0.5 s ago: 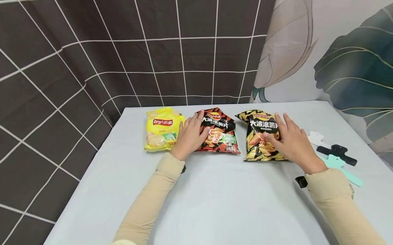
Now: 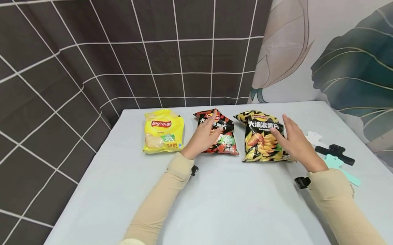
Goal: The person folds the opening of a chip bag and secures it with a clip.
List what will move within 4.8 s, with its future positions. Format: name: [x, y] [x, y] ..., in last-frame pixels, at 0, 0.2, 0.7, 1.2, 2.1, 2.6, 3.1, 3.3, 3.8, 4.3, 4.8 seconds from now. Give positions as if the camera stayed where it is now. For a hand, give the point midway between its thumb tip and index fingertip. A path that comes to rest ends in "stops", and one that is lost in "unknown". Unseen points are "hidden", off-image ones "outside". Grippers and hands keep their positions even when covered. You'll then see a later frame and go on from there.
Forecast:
black and yellow chip bag: [263, 135] [263, 135] [263, 135] [264, 136] [265, 136] [266, 135] [263, 133] [257, 133] [245, 137] [233, 142] [227, 146]
left hand: [223, 119] [230, 119] [242, 119] [250, 125] [254, 130] [256, 127] [250, 125] [245, 127] [230, 130] [217, 136] [211, 140]
right hand: [282, 121] [288, 120] [291, 123] [289, 127] [286, 129] [289, 127] [285, 125] [280, 126] [265, 130] [254, 134] [247, 139]

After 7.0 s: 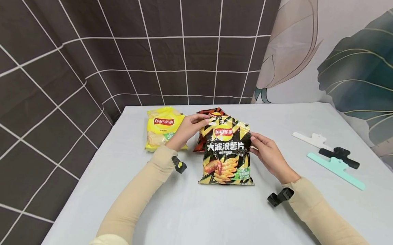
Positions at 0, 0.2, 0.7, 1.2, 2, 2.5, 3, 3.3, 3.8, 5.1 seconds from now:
left hand: [212, 119] [213, 117] [219, 116] [226, 117] [229, 119] [229, 119] [230, 120] [230, 120] [229, 122] [228, 124]

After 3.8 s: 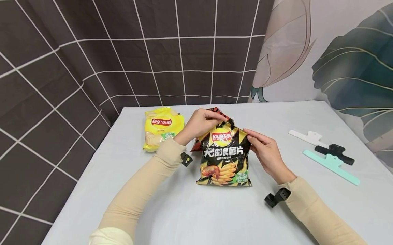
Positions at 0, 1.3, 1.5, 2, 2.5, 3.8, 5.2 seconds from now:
right hand: [248, 132] [249, 135] [250, 134] [246, 135] [251, 132] [301, 123] unknown

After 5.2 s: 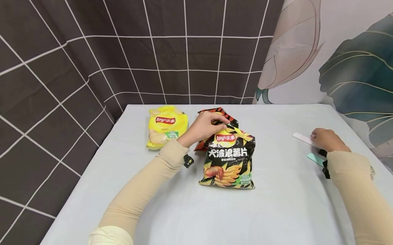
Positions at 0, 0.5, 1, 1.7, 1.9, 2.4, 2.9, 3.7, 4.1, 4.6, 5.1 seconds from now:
white bag clip: hidden hidden hidden [312, 135] [309, 133] [298, 129] [283, 124] [261, 127] [256, 128] [251, 129] [250, 131]

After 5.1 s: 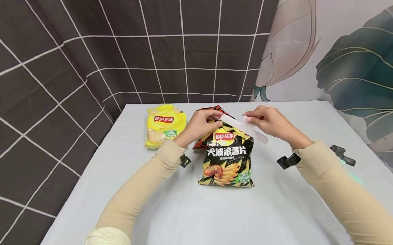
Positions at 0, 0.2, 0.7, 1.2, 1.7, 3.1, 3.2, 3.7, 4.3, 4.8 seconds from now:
white bag clip: [245, 127] [244, 127] [241, 129] [239, 130] [238, 131] [238, 131] [239, 131] [240, 130] stops
left hand: [226, 119] [225, 119] [227, 120] [227, 120] [227, 121] [223, 120] [222, 119] [214, 116] [209, 121] [217, 129]
right hand: [250, 118] [248, 119] [245, 119] [242, 120] [241, 121] [241, 121] [241, 122] [243, 121] [244, 121] [246, 121]

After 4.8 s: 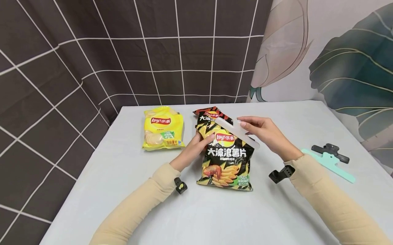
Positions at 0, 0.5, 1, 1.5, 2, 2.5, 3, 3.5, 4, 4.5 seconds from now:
black and yellow chip bag: [226, 154] [226, 154] [225, 154] [226, 154] [227, 154] [230, 153] [237, 151] [251, 143] [264, 140] [271, 134]
white bag clip: [239, 131] [238, 131] [238, 131] [239, 132] [239, 132] [240, 130] [248, 126] [264, 119] [276, 115] [284, 110]
left hand: [215, 130] [215, 131] [215, 131] [215, 132] [217, 137] [219, 138] [227, 136] [234, 132] [248, 134] [255, 132]
right hand: [242, 121] [246, 125] [249, 141] [249, 148] [250, 147] [253, 145] [261, 140] [276, 133] [289, 129] [297, 123]

